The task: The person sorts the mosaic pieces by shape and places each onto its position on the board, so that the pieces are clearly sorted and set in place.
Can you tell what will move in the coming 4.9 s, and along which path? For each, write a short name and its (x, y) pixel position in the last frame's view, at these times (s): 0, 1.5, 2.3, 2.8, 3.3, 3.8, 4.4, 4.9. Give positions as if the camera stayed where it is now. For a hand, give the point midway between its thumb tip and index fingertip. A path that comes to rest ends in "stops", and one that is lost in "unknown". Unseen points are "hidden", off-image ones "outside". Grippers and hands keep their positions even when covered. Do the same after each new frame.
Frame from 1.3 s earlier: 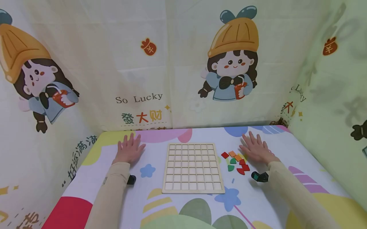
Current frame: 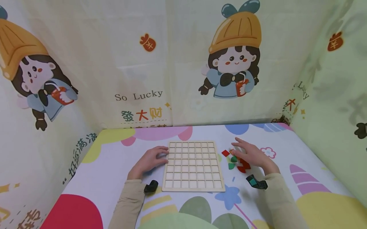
red square mosaic tile: (225, 153) (225, 153) (222, 151) (215, 148) (198, 152) (187, 154) stops
right hand: (232, 150) (224, 156) (221, 153) (213, 151) (196, 154) (185, 155) stops

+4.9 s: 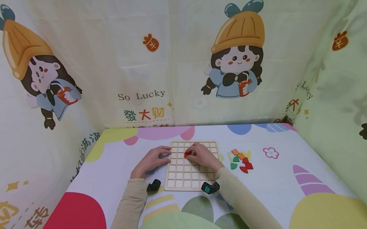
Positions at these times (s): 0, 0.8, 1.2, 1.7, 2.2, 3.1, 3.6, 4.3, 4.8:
right hand: (185, 156) (188, 154) (206, 151) (234, 150) (240, 154) (239, 156) (238, 153) stops

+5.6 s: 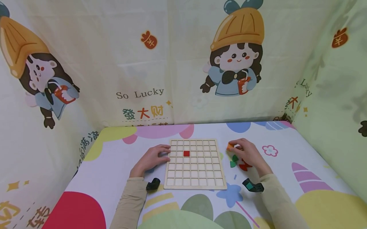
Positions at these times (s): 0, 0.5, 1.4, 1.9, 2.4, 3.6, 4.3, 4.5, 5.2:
orange square mosaic tile: (231, 146) (219, 148) (203, 149) (195, 151) stops
right hand: (230, 147) (219, 149) (202, 150) (195, 152) (193, 153) (192, 155) (192, 155) (193, 154) (215, 150)

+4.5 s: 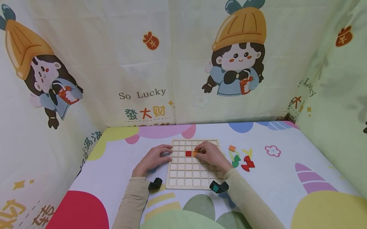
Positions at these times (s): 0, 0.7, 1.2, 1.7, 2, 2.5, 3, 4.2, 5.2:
light orange square mosaic tile: (232, 148) (232, 148) (232, 148) (232, 148) (232, 148) (232, 148) (232, 148) (230, 147) (217, 146)
right hand: (194, 154) (217, 150) (236, 150) (239, 150) (234, 149) (231, 149) (232, 149) (231, 147) (217, 148)

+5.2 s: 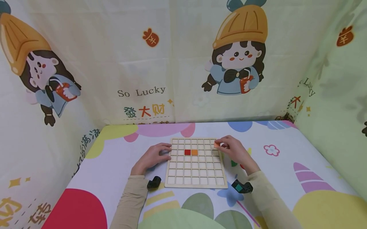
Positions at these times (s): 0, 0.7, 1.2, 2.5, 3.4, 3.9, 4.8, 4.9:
light orange square mosaic tile: (217, 145) (209, 148) (203, 150) stops
right hand: (217, 147) (208, 149) (201, 152) (200, 153) (223, 154) (244, 158) (248, 164) (247, 162)

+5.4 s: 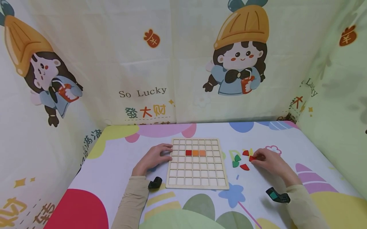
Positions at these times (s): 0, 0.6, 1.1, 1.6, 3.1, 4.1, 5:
red square mosaic tile: (252, 158) (256, 157) (256, 157) (256, 157) (228, 151) (212, 153) (210, 153)
right hand: (253, 162) (256, 160) (255, 160) (255, 161) (228, 153) (213, 153) (210, 154)

